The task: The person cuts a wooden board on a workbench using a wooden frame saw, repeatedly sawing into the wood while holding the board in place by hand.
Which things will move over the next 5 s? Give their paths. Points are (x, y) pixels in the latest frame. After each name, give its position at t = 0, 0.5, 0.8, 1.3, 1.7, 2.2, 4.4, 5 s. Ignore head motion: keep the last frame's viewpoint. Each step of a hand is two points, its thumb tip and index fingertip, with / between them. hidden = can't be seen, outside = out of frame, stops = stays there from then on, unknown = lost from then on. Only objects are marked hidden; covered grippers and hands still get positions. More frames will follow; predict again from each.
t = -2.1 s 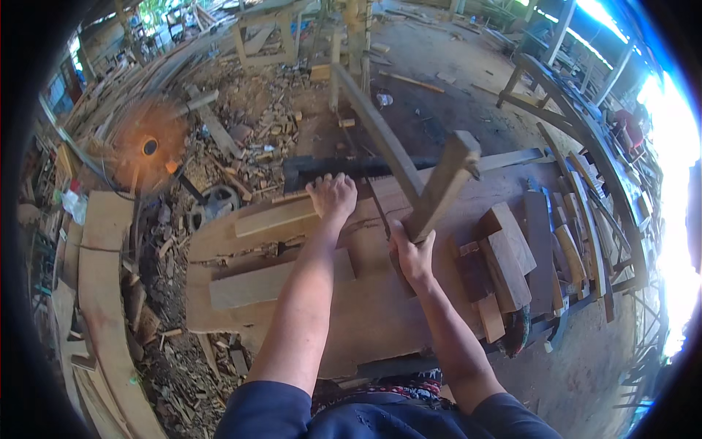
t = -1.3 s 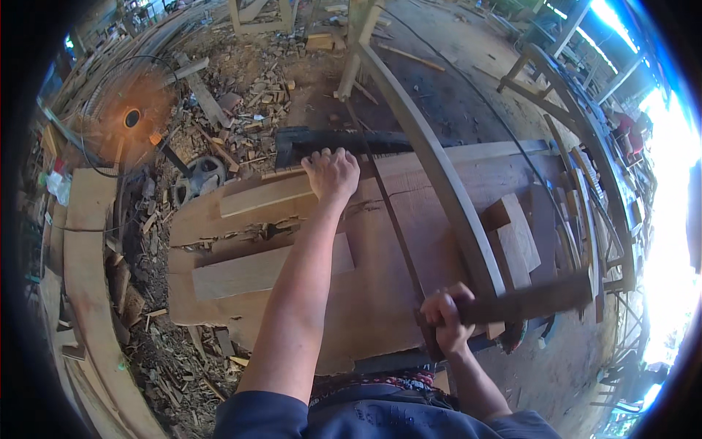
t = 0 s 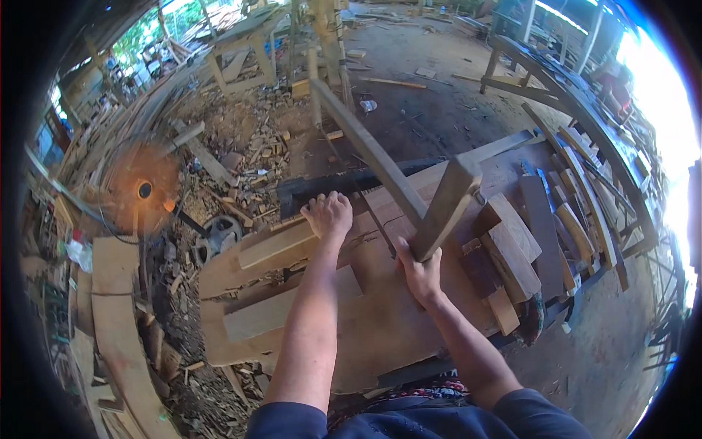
wooden frame saw: (376, 160) (380, 152) (408, 188) (406, 198) (388, 187) (386, 184) (384, 173) (382, 173)
right hand: (401, 247)/(406, 263) (396, 232)/(400, 250) (422, 279)/(424, 289) (424, 300)/(426, 310) (416, 294)/(418, 296) (416, 291)/(418, 297) (399, 260)/(402, 266) (398, 255)/(402, 260)

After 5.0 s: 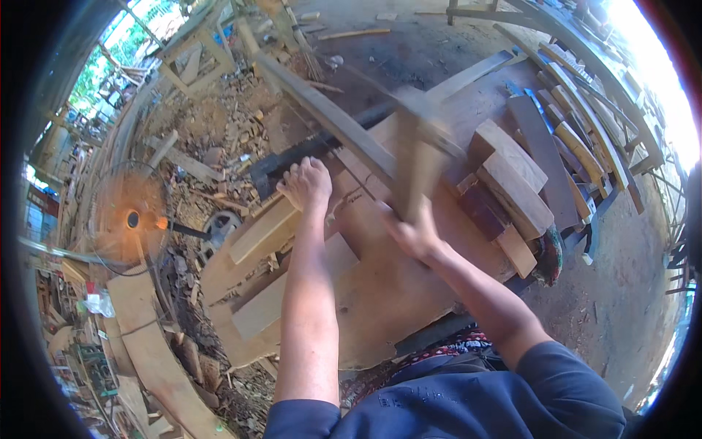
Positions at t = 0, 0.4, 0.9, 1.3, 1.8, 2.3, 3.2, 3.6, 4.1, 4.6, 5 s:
wooden frame saw: (344, 130) (382, 153) (386, 145) (371, 138) (338, 147) (338, 140) (334, 113) (347, 122) (344, 124) (333, 112) (331, 118)
left hand: (311, 161)/(308, 166) (310, 160)/(307, 166) (310, 160)/(308, 166) (308, 165)/(306, 171) (307, 165)/(306, 171) (307, 165)/(305, 172) (310, 163)/(307, 169) (311, 159)/(309, 166) (310, 160)/(307, 167) (331, 182)/(319, 166) (332, 185)/(318, 167)
right hand: (384, 213)/(391, 216) (422, 252)/(427, 266) (424, 248)/(428, 261) (410, 235)/(415, 247) (392, 242)/(402, 248) (391, 233)/(400, 235) (366, 191)/(375, 196) (384, 205)/(390, 211) (382, 206)/(390, 216) (373, 194)/(382, 206) (379, 205)/(391, 214)

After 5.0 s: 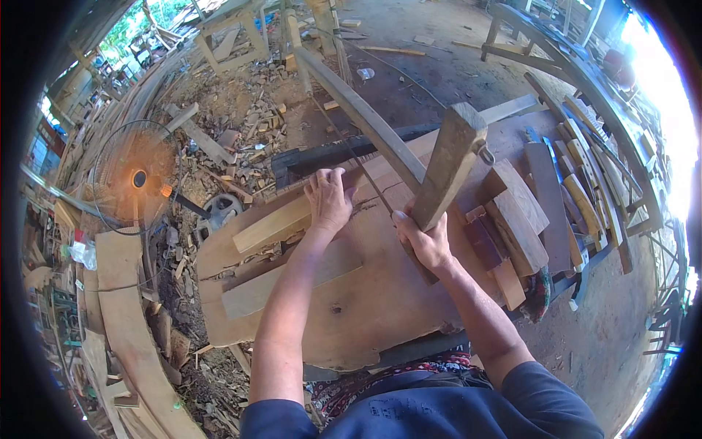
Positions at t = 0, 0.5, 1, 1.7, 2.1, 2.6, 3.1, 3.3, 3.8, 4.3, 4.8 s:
wooden frame saw: (371, 125) (377, 121) (371, 115) (377, 138) (384, 142) (381, 139) (372, 139) (389, 145) (380, 141) (373, 137) (360, 137)
thick pale wooden board: (273, 226) (271, 216) (272, 214) (275, 213) (273, 211) (274, 213) (273, 213) (271, 208) (270, 206) (271, 203) (272, 212)
left hand: (350, 189)/(342, 169) (351, 171)/(341, 169) (344, 158)/(336, 160) (336, 156)/(333, 172) (335, 153)/(333, 170) (334, 153)/(333, 170) (334, 153)/(333, 171) (335, 150)/(333, 169) (337, 151)/(333, 169) (338, 150)/(335, 168) (340, 161)/(338, 177)
right hand: (398, 216)/(406, 226) (403, 219)/(408, 227) (396, 207)/(400, 211) (413, 247)/(413, 258) (417, 251)/(421, 256) (417, 242)/(419, 249) (412, 237)/(414, 241) (427, 259)/(427, 264) (410, 244)/(411, 247) (406, 233)/(409, 238) (378, 218)/(382, 224)

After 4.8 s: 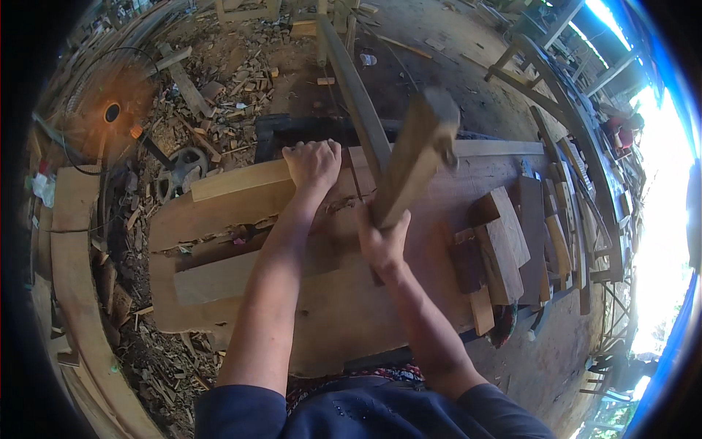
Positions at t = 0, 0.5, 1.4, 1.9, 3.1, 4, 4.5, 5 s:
wooden frame saw: (367, 121) (382, 133) (381, 128) (372, 134) (371, 123) (403, 155) (397, 164) (424, 183)
thick pale wooden board: (244, 180) (247, 181) (247, 182) (242, 180) (255, 198) (235, 262) (270, 323) (284, 320)
left hand: (331, 141)/(323, 157) (329, 138)/(320, 156) (328, 140)/(320, 157) (325, 140)/(318, 158) (335, 159)/(325, 151) (342, 256)/(326, 225) (355, 322)/(344, 293) (307, 322)/(289, 299)
right hand: (364, 212)/(368, 219) (373, 223)/(375, 227) (367, 215)/(370, 224) (368, 240)/(371, 242) (365, 221)/(367, 223) (402, 291)/(406, 293) (422, 294)/(426, 296) (429, 291)/(432, 295)

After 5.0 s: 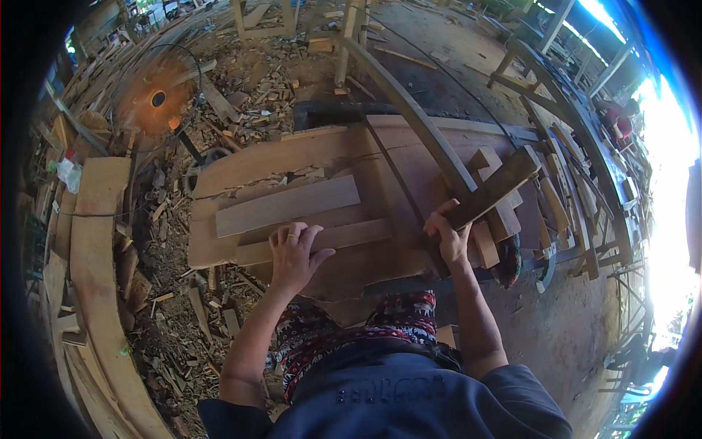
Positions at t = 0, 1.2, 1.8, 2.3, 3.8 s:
wooden frame saw: (422, 127) (411, 135) (410, 109) (404, 96) (479, 108)
thick pale wooden board: (314, 240) (328, 239) stops
wide flat wooden plank: (288, 205) (295, 198) (497, 288) (515, 200) (521, 183)
left hand: (332, 251)/(319, 228) (277, 219)/(262, 197) (456, 283)/(467, 260) (506, 198)/(503, 182) (391, 145)/(385, 128)
right hand: (436, 215)/(439, 219) (419, 215)/(421, 216) (413, 209)/(416, 201) (407, 213)/(411, 208) (487, 257)/(494, 254)

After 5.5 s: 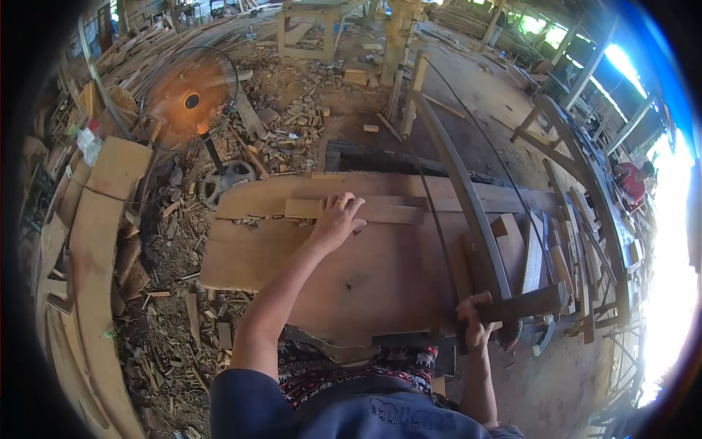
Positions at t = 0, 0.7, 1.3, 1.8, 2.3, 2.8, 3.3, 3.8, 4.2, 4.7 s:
wooden frame saw: (463, 187) (471, 187) (449, 192) (471, 196) (477, 188) (472, 178) (485, 188) (478, 180) (461, 168) (462, 170)
thick pale wooden board: (353, 212) (360, 208) (361, 211) (355, 201) (349, 203) (354, 202) (357, 202) (350, 192) (346, 191) (341, 190)
left hand: (363, 222)/(361, 202) (365, 220)/(362, 199) (359, 218)/(358, 198) (358, 211)/(355, 192) (370, 208)/(361, 192) (380, 209)/(367, 190) (383, 211)/(370, 191) (373, 199)/(360, 181) unknown
right hand: (467, 305)/(469, 307) (469, 303)/(471, 304) (443, 309)/(444, 308) (464, 302)/(464, 302) (479, 300)/(479, 302) (486, 298)/(486, 301) (487, 299)/(483, 304) (488, 290)/(486, 296) (473, 278)/(474, 282) (471, 280)/(472, 284)

